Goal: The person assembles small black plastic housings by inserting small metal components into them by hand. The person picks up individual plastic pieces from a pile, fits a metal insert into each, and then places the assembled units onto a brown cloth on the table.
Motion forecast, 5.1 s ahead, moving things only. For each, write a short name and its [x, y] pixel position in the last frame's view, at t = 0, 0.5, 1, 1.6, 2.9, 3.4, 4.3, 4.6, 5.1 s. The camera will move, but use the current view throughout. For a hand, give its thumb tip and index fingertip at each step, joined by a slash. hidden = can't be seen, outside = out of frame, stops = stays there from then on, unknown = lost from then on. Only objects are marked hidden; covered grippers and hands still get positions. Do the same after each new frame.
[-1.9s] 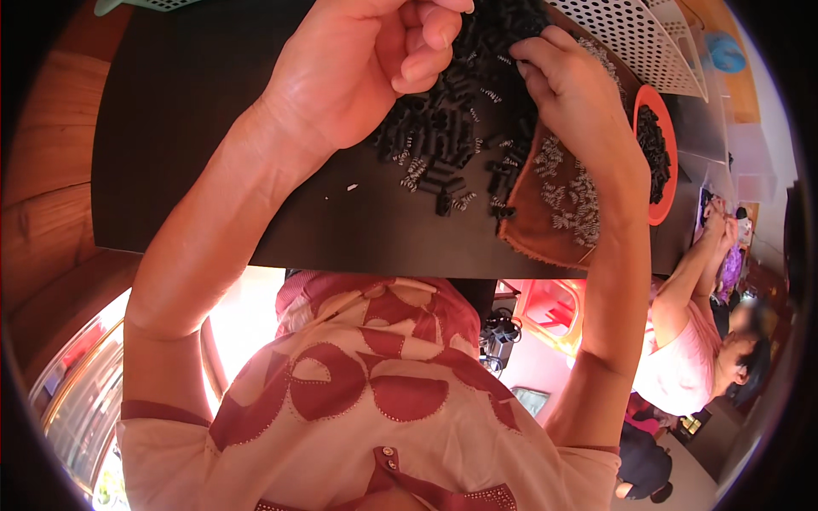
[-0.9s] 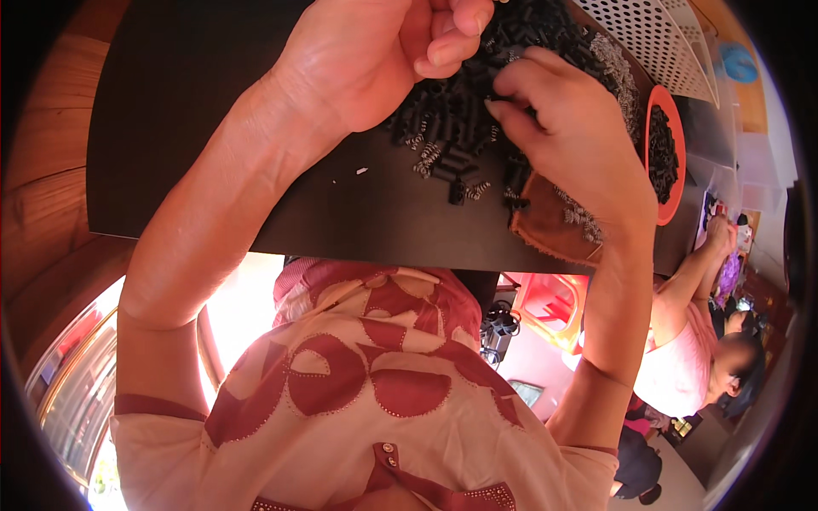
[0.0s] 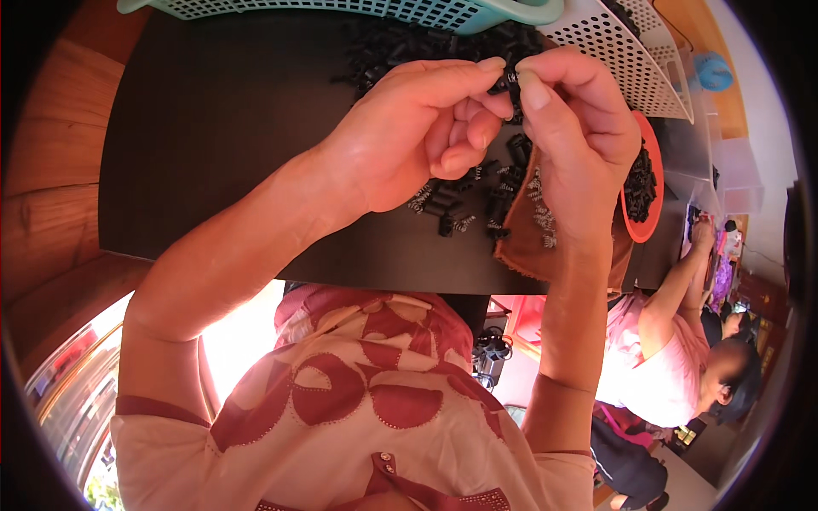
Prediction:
black plastic housing: [502, 82] [505, 85] hidden hidden [516, 114] [532, 132] [526, 131] stops
small black plastic insert: hidden hidden hidden [517, 122] [546, 141] [548, 143] [536, 143] stops
left hand: [487, 57]/[499, 107] [492, 54]/[507, 107] [467, 24]/[491, 58] [450, 12]/[470, 50] [501, 81]/[518, 115] [522, 96]/[525, 136] [525, 93]/[518, 147] [522, 92]/[512, 145] [522, 91]/[503, 144]
right hand: [535, 85]/[537, 69] [528, 99]/[526, 69] [537, 143]/[537, 133] [528, 127]/[523, 113] [554, 149]/[568, 132] [554, 157]/[573, 145] [541, 155]/[561, 152] [539, 153]/[556, 149] [535, 159]/[551, 144]

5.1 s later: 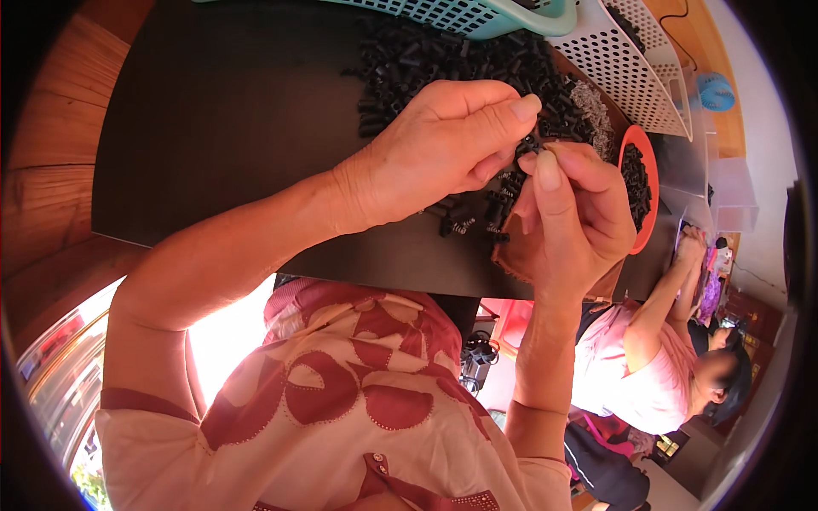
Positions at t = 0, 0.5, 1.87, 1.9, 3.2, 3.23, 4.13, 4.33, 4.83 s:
black plastic housing: [530, 138] [534, 165] [641, 173] [644, 177] hidden hidden hidden hidden hidden
small black plastic insert: [538, 148] [538, 177] hidden hidden hidden hidden hidden hidden hidden
black plastic housing: hidden hidden hidden hidden hidden hidden [538, 147] [547, 132] hidden
left hand: [534, 97]/[511, 147] [545, 117]/[517, 166] [505, 39]/[484, 132] [505, 27]/[488, 120] outside/[464, 48] outside/[465, 48] [548, 107]/[512, 158] [560, 106]/[522, 168] [529, 31]/[535, 106]
right hand: [541, 164]/[558, 150] [534, 184]/[549, 177] [619, 180]/[627, 171] [630, 180]/[636, 173] [488, 168]/[497, 151] [488, 167]/[500, 154] [532, 160]/[548, 149] [543, 142]/[551, 123] [538, 96]/[542, 83]

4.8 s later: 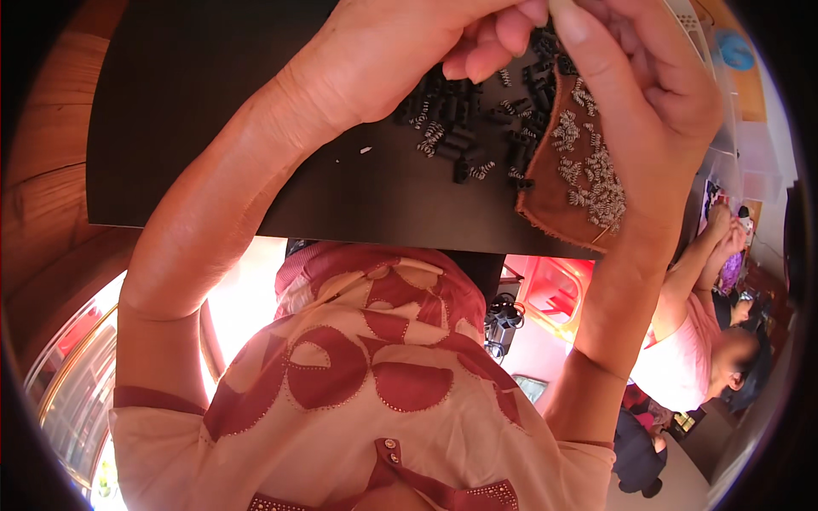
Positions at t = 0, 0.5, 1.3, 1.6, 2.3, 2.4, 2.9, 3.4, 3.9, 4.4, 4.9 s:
black plastic housing: hidden hidden hidden hidden outside outside [529, 22] [538, 33] stops
small metal spring: hidden hidden hidden hidden [529, 54] [532, 53] [544, 32] [564, 24] [552, 10] [549, 21] hidden
left hand: outside/[548, 22] outside outside outside outside outside outside/[506, 39] outside/[521, 52] outside/[515, 47] outside/[519, 50] outside/[511, 49]
right hand: [550, 17]/[553, 0] [540, 49]/[530, 23] [574, 53]/[561, 35] [567, 65]/[556, 53] [543, 53]/[545, 43] [545, 59]/[549, 54] [544, 45]/[550, 41] [573, 44]/[573, 23] [564, 29]/[564, 14] [551, 41]/[554, 22] [558, 33]/[554, 7]

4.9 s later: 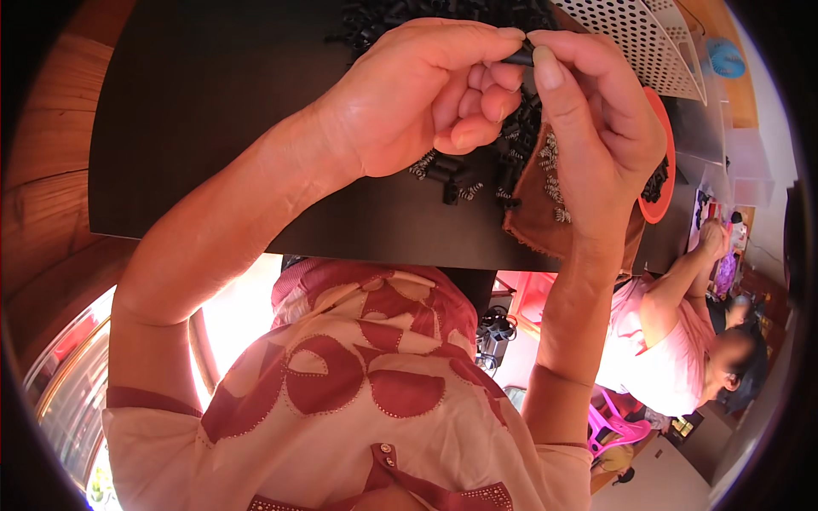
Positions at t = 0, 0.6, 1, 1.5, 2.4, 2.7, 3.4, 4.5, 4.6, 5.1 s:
black plastic housing: [519, 57] [517, 35] hidden hidden [515, 43] [530, 80] [543, 97] [541, 101] [541, 101] [548, 130]
small black plastic insert: hidden hidden hidden [487, 94] [559, 83] [553, 106] [560, 112] [551, 112] [551, 116] [552, 147]
left hand: [500, 20]/[499, 75] [501, 9]/[512, 57] outside/[510, 41] outside/[484, 6] [505, 10]/[518, 54] [521, 41]/[525, 84] [539, 57]/[539, 95] [542, 59]/[537, 104] [543, 61]/[538, 105] [559, 84]/[541, 125]
right hand: [543, 59]/[540, 34] [541, 53]/[543, 41] [543, 50]/[537, 41] [497, 96]/[500, 87] [569, 95]/[582, 74] [558, 124]/[578, 99] [575, 121]/[585, 112] [564, 129]/[569, 120] [558, 132]/[566, 117] [537, 154]/[563, 101]

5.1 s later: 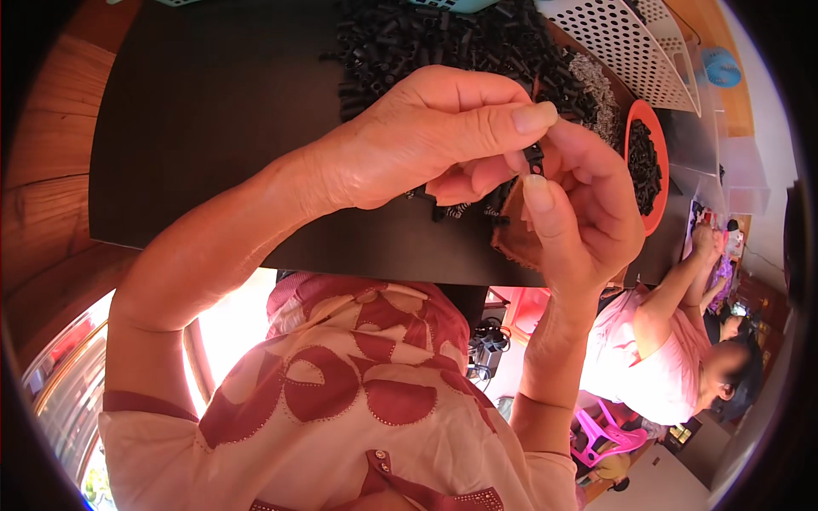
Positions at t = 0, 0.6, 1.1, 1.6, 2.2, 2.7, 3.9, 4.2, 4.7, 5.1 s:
black plastic housing: [533, 153] [526, 175] [535, 186] [535, 205] [522, 229] [640, 163] hidden hidden hidden hidden
left hand: [544, 109]/[527, 147] [544, 120]/[515, 175] [545, 138]/[512, 187] [550, 158]/[502, 207] [547, 177]/[493, 244] outside/[471, 111] outside/[459, 45] outside/[444, 29] outside/[436, 24] outside/[446, 27]
right hand: [522, 176]/[549, 125] [496, 191]/[532, 136] [508, 202]/[545, 135] [499, 214]/[541, 167] [476, 231]/[539, 193] [638, 169]/[645, 162] [533, 93]/[527, 77] [523, 98]/[514, 82] [526, 89]/[509, 72] [536, 86]/[526, 68]

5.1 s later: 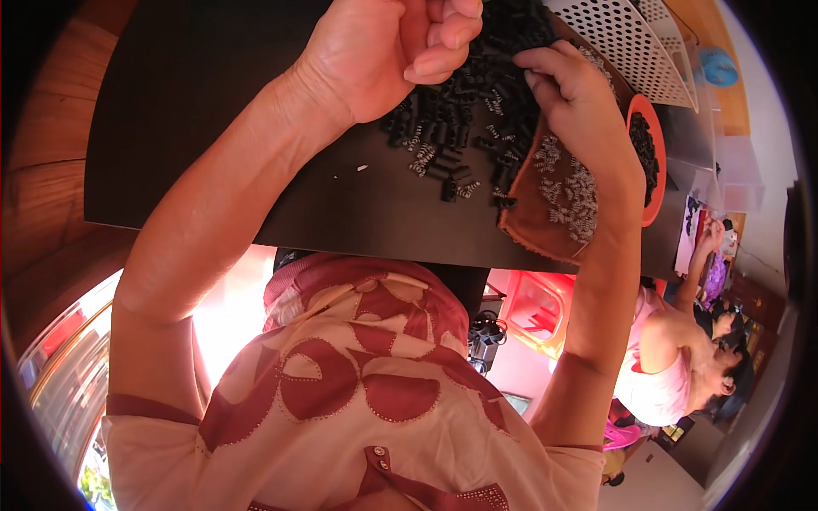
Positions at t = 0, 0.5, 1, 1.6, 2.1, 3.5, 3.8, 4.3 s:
black plastic housing: hidden hidden hidden [512, 62] hidden [503, 29] [504, 35] [511, 45]
small metal spring: hidden hidden hidden hidden hidden [509, 68] [547, 39] [528, 31]
right hand: [538, 73]/[528, 55] [539, 71]/[532, 62] [527, 70]/[523, 64] [524, 63]/[525, 51] [543, 90]/[552, 74] [519, 69]/[522, 60] [552, 56]/[548, 40] [537, 49]/[536, 35]

